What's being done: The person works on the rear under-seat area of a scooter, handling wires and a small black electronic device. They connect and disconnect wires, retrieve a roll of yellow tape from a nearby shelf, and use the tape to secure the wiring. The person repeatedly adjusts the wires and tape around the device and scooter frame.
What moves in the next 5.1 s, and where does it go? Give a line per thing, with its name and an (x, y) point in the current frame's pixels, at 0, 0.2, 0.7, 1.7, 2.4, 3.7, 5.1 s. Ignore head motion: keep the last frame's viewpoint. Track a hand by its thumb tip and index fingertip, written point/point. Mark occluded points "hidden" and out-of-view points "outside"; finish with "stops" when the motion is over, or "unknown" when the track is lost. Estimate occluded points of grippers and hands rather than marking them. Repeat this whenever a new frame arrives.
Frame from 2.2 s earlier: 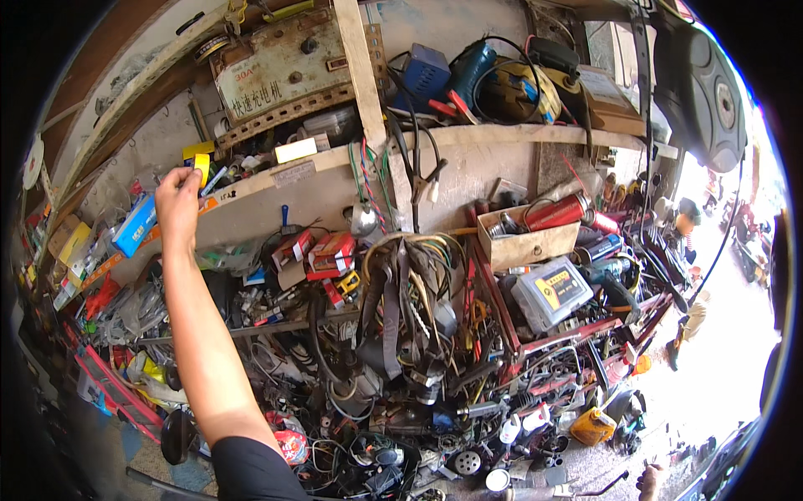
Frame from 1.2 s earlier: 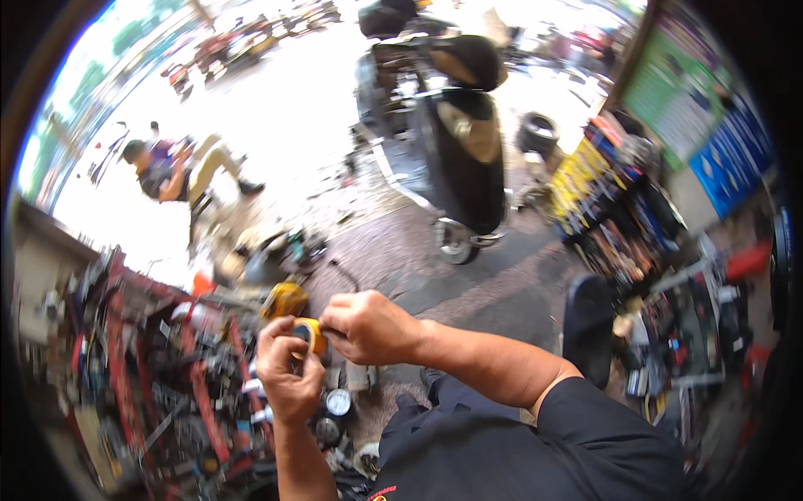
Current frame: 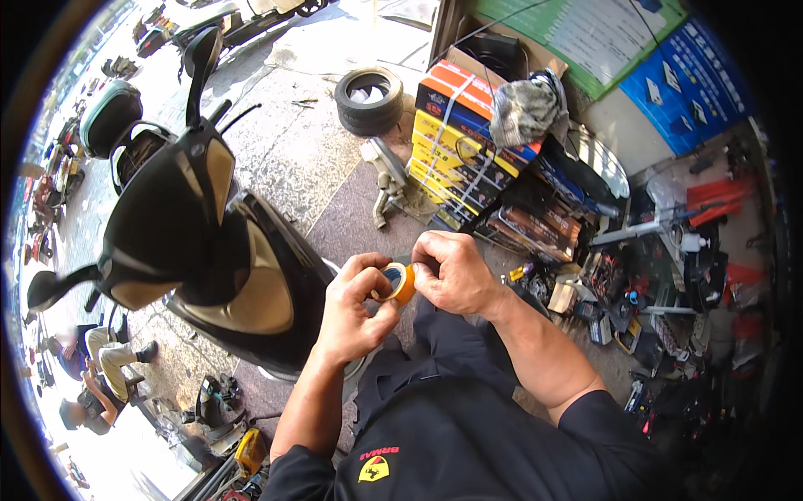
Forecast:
yellow tape roll: (398, 283) (385, 186) (339, 100) (239, 55) (231, 19) (227, 13) (245, 19)
left hand: (390, 311)/(384, 302) (388, 195)/(364, 200) (347, 96)/(337, 85) (244, 48)/(235, 52) (231, 17)/(230, 17) (226, 11)/(226, 11) (245, 17)/(246, 18)
right hand: (418, 272)/(421, 268) (406, 162)/(410, 161) (370, 77)/(358, 82) (244, 52)/(244, 58) (234, 16)/(236, 18) (233, 11)/(232, 12) (246, 17)/(246, 18)

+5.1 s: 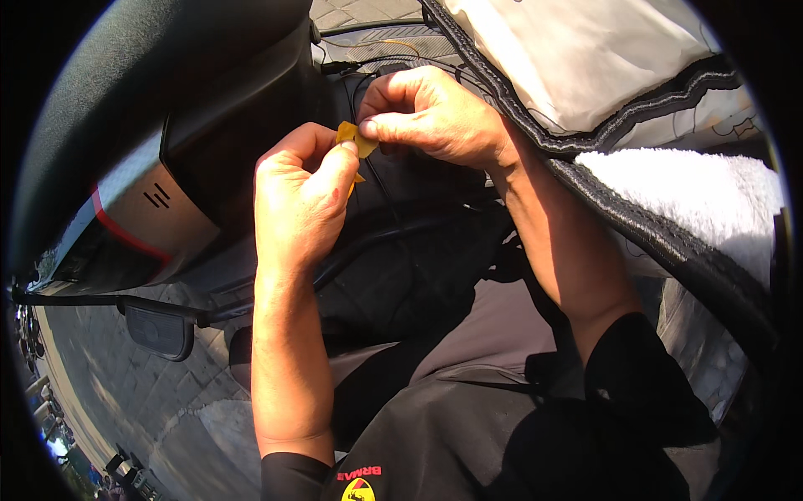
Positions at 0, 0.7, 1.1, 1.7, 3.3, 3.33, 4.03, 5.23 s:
yellow tape roll: (353, 183) (340, 250) (348, 251) (338, 264) (335, 229) (337, 222) (471, 178) (348, 165)
piece of yellow tape: (356, 139) (314, 43) (317, 40) (318, 36) (321, 29) stops
piece of yellow tape: hidden hidden hidden hidden hidden hidden (448, 143) (413, 27)
left hand: (352, 142)/(353, 152) (323, 215)/(314, 195) (329, 217)/(322, 199) (320, 230)/(315, 211) (299, 186)/(326, 173) (293, 176)/(326, 164) (463, 156)/(414, 135) (362, 163)/(337, 150)
right hand: (360, 131)/(355, 132) (313, 40)/(311, 45) (310, 38)/(316, 44) (306, 41)/(310, 39) (374, 26)/(365, 13) (376, 22)/(366, 15) (448, 137)/(461, 140) (418, 23)/(418, 35)

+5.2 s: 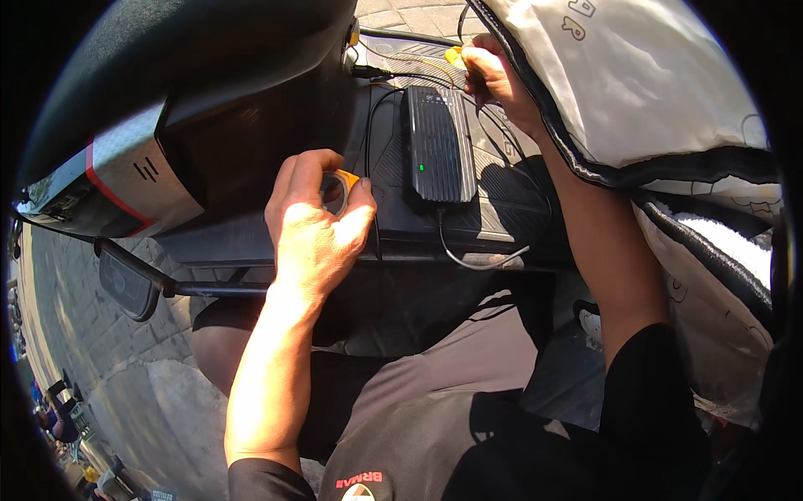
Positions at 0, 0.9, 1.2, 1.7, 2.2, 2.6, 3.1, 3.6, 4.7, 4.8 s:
yellow tape roll: (338, 193) (343, 216) stops
piece of yellow tape: (455, 56) hidden hidden hidden hidden hidden (374, 68) (397, 60) (392, 65) (391, 65)
black charger plug with cable: (370, 73) (436, 57) (459, 53) (389, 138) (355, 122) (367, 116) (382, 108) (398, 101) (394, 109) (392, 110)
cream quilted scooter wind cover: (640, 113) (640, 113) (640, 113) (640, 113) (640, 113) (615, 77) (681, 118) (707, 144) stops
left hand: (358, 184)/(338, 166) (459, 75)/(454, 90) (447, 58)/(459, 62) (368, 124)/(369, 123) (379, 107)/(351, 95) (470, 111)/(419, 53) (564, 116)/(553, 98) (413, 102)/(392, 98) (408, 100)/(397, 88) (410, 99)/(395, 88)
right hand: (461, 54)/(458, 66) (583, 139)/(587, 135) (578, 221)/(580, 207) (500, 259)/(498, 241) (431, 189)/(431, 176) (428, 177)/(426, 167) (378, 66)/(375, 59) (399, 59)/(392, 58) (394, 62)/(390, 65) (392, 60)/(389, 65)

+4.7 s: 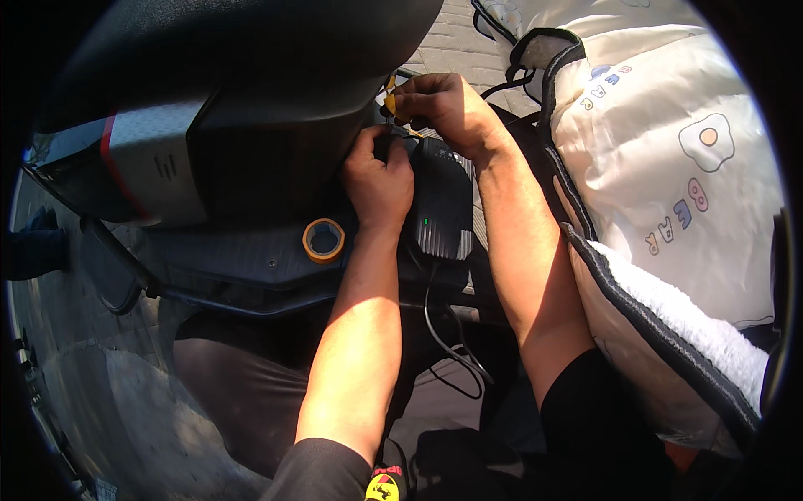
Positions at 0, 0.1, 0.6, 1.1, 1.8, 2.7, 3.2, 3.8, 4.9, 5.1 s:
piece of yellow tape: (390, 104) (390, 104) (389, 106) (390, 109) (398, 101) (411, 126) (405, 119) (405, 126) hidden hidden
black charger plug with cable: (384, 145) (382, 146) (385, 144) (385, 139) (385, 134) (387, 134) (386, 131) (389, 125) (400, 133) (398, 133)
left hand: (398, 139)/(390, 127) (401, 138)/(389, 126) (406, 136)/(387, 123) (404, 131)/(388, 119) (401, 131)/(387, 114) (404, 129)/(400, 122) (405, 125)/(405, 123) (403, 133)/(400, 112) (418, 133)/(390, 102) (414, 132)/(393, 106)
right hand: (392, 102)/(388, 104) (391, 100)/(387, 104) (391, 103)/(387, 107) (394, 111)/(387, 107) (410, 99)/(406, 90) (421, 126)/(421, 116) (416, 126)/(415, 126) (413, 103)/(406, 95) (417, 113)/(406, 107) (413, 111)/(401, 105)

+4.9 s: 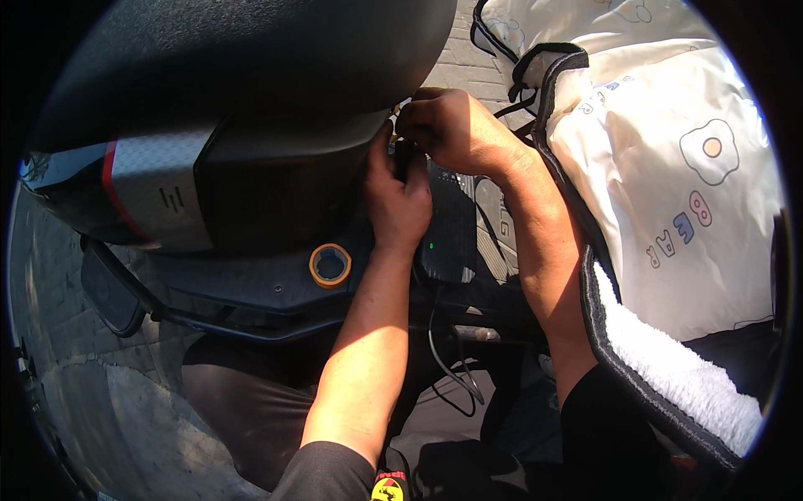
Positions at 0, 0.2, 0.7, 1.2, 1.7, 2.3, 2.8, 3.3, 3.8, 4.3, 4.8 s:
piece of yellow tape: hidden hidden hidden (392, 132) (393, 132) (399, 135) (400, 143) (389, 149) (382, 149) stops
black charger plug with cable: (401, 155) (399, 155) (395, 154) (395, 152) (395, 151) (393, 151) (394, 159) (385, 169) (377, 164) stops
thin yellow wire: (427, 120) (427, 120) (427, 120) (427, 120) (427, 120) (435, 129) (442, 133) (468, 106) (469, 108) (481, 116) (474, 112)
left hand: (419, 155)/(391, 124) (415, 154)/(394, 128) (412, 151)/(402, 135) (410, 152)/(399, 131) (415, 153)/(400, 128) (412, 142)/(393, 126) (408, 149)/(396, 135) (412, 172)/(376, 151) (449, 183)/(423, 150) (446, 155)/(440, 159) (428, 181)/(418, 178)
right hand: (418, 135)/(407, 128) (415, 133)/(402, 127) (414, 132)/(406, 125) (417, 145)/(410, 133) (412, 162)/(402, 140) (448, 126)/(449, 117) (455, 150)/(452, 148) (479, 101)/(479, 103) (479, 80)/(472, 86) (474, 143)/(454, 143) (461, 124)/(454, 129)

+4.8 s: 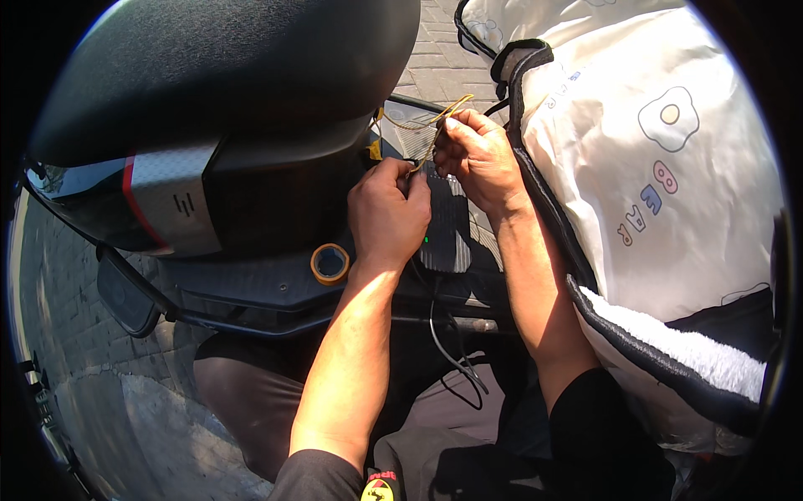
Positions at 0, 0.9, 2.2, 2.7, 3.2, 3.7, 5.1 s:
thin yellow wire: (452, 108) (449, 118) (436, 66) (435, 65) (434, 66) (437, 69) (446, 106)
left hand: (420, 176)/(411, 175) (414, 180)/(413, 183) (389, 167)/(379, 153) (390, 167)/(378, 151) stops
right hand: (446, 121)/(441, 127) (424, 140)/(420, 152) (386, 110)/(395, 122) (383, 109)/(385, 110) (380, 121)/(382, 119) (380, 132)/(383, 127) (381, 144)/(378, 137)

